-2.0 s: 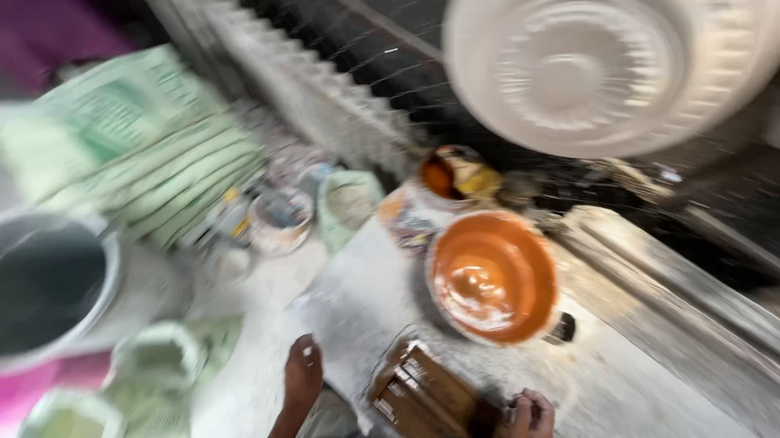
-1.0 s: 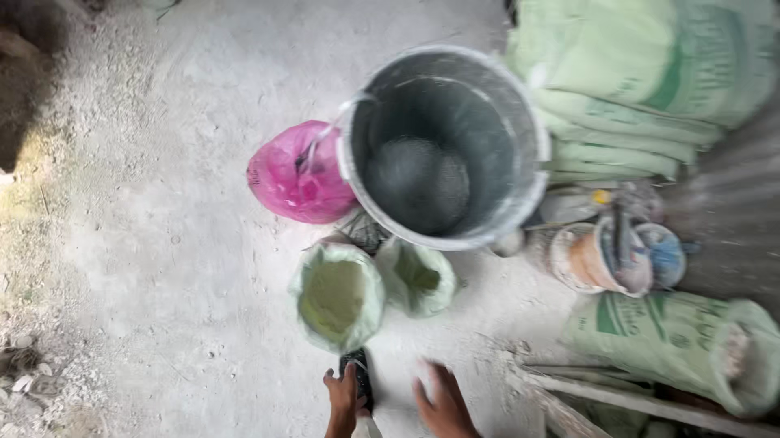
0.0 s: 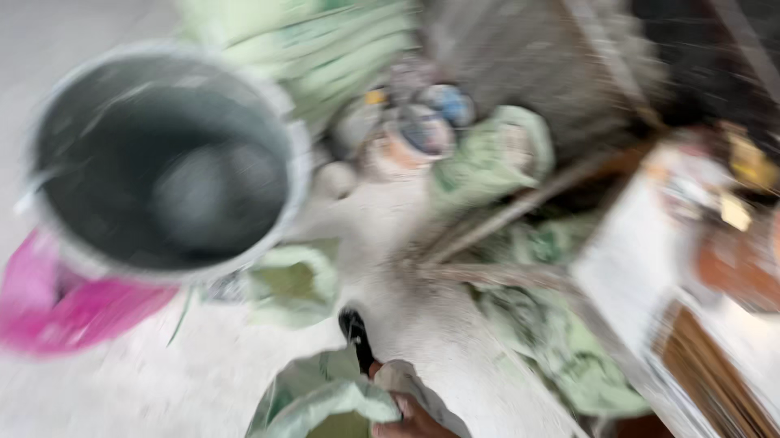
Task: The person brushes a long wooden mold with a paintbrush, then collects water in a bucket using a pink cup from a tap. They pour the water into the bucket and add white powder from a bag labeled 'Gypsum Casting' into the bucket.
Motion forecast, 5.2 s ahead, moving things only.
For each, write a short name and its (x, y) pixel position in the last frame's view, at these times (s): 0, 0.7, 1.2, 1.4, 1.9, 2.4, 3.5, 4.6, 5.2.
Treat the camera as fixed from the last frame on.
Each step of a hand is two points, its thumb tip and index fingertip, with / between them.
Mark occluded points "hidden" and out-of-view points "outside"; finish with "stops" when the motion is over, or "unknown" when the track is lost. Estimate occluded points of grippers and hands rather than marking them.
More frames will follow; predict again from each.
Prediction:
open green bag of gypsum powder: (327, 404) (778, 414) outside outside outside (702, 280) (755, 288) outside outside
left hand: (271, 407)/(284, 411) (653, 429)/(573, 369) outside/(775, 283) outside/(744, 276) (761, 296)/(728, 294) (682, 296)/(675, 285) (757, 384)/(729, 352) outside outside
right hand: (375, 422)/(368, 401) outside outside outside outside (768, 142)/(730, 147) outside/(770, 254) (654, 224)/(632, 199) (640, 291)/(608, 273)

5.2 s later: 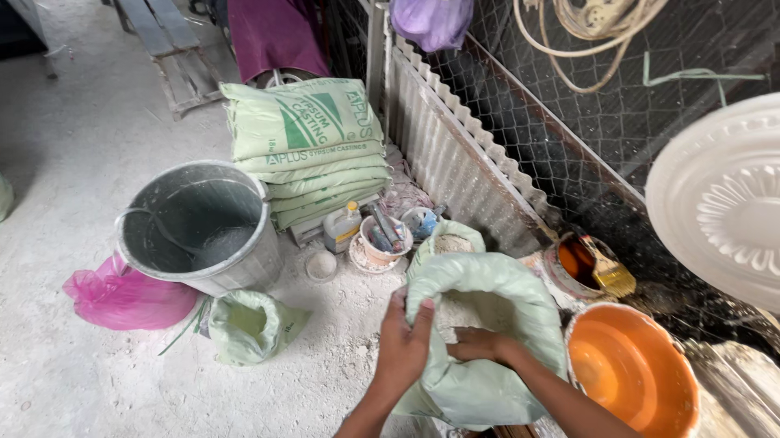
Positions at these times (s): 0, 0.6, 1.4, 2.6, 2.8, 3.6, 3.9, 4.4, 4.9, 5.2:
left hand: (429, 300)/(423, 288) (421, 308)/(413, 294) (425, 304)/(420, 289) (442, 332)/(414, 292) (440, 330)/(411, 293) (459, 331)/(436, 302) outside (572, 382)/(554, 367) (598, 433)/(559, 379) outside
right hand: (446, 350)/(446, 341) (413, 316)/(417, 297) (437, 349)/(452, 351) (470, 313)/(445, 312) (470, 313)/(447, 311) (648, 326)/(627, 317) (629, 336)/(605, 333) (601, 354)/(612, 362) (620, 330)/(623, 324) (509, 336)/(492, 323)

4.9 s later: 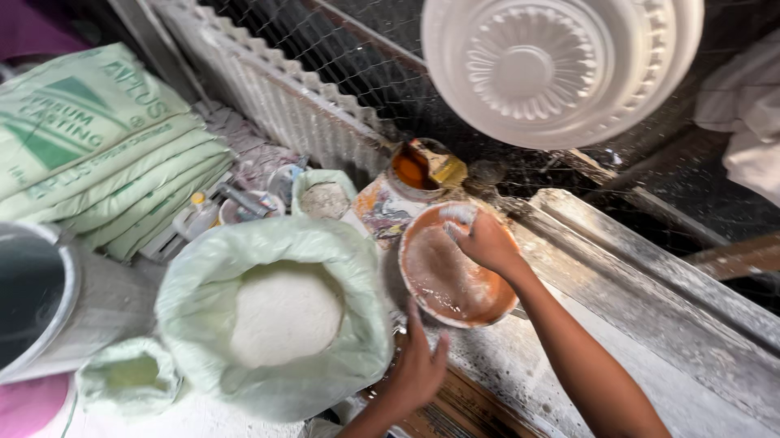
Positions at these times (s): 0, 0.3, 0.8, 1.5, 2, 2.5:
left hand: (446, 335)/(408, 300) outside/(397, 387) (214, 344)/(203, 297) (188, 321)/(197, 297) (192, 307)/(183, 280) (209, 295)/(178, 269)
right hand: (445, 230)/(450, 221) (315, 301)/(300, 293) (280, 311)/(303, 302) (305, 282)/(281, 291) (311, 276)/(278, 286) (486, 223)/(462, 222)

